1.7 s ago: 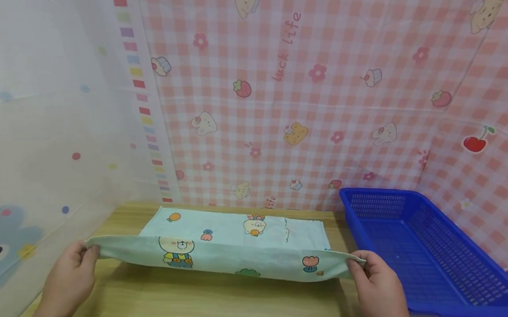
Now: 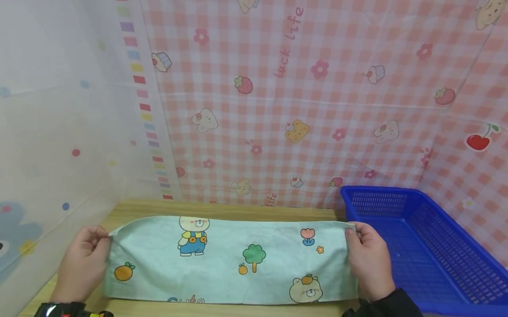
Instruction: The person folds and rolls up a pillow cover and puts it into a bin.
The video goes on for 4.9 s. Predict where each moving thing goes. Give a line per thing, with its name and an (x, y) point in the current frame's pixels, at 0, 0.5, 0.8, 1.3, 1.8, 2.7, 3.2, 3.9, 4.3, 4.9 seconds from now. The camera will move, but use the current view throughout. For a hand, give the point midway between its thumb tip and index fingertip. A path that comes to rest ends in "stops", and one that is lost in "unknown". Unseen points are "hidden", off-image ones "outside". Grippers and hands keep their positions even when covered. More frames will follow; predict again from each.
left hand: (114, 230) (125, 230) (129, 230) (135, 231) (142, 236) (141, 243) (143, 250) (142, 250) (143, 250) (140, 254)
right hand: (342, 224) (339, 223) (337, 223) (332, 224) (319, 237) (325, 253) (328, 249) (328, 251) (329, 253) (329, 257)

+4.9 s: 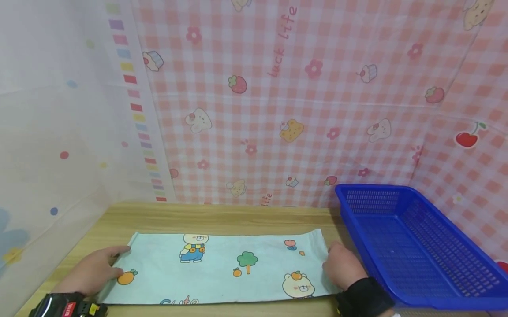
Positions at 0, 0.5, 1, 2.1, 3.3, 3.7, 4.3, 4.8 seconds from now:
left hand: (133, 258) (131, 263) (127, 268) (126, 263) (221, 312) unknown
right hand: (325, 255) (324, 253) (319, 267) (320, 274) (245, 311) (243, 310) (244, 310) (261, 309)

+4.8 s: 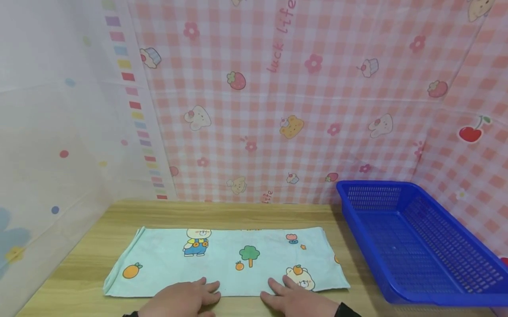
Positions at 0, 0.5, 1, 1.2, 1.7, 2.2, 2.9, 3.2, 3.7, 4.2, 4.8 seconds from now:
left hand: (222, 301) (200, 299) (159, 294) (151, 288) (142, 278) (143, 271) (142, 273) (143, 273) (144, 277) (149, 282) (154, 285)
right hand: (262, 305) (285, 304) (304, 297) (307, 297) (307, 297) (305, 296) (303, 293) (302, 290) (304, 280) (303, 267) (294, 268)

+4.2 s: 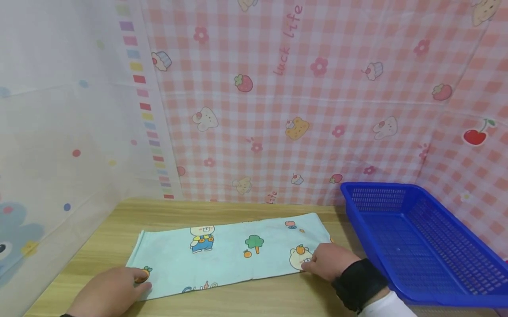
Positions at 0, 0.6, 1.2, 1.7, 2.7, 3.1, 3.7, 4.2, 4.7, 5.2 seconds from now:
mint green cartoon-print pillow cover: (233, 253) (235, 253) (244, 253) stops
left hand: (156, 278) (161, 280) (170, 281) (166, 273) (155, 241) (151, 242) (163, 237) (159, 240) stops
right hand: (307, 266) (298, 267) (306, 260) (306, 260) (156, 302) (137, 308) (147, 305) (146, 304) (153, 307) (150, 314)

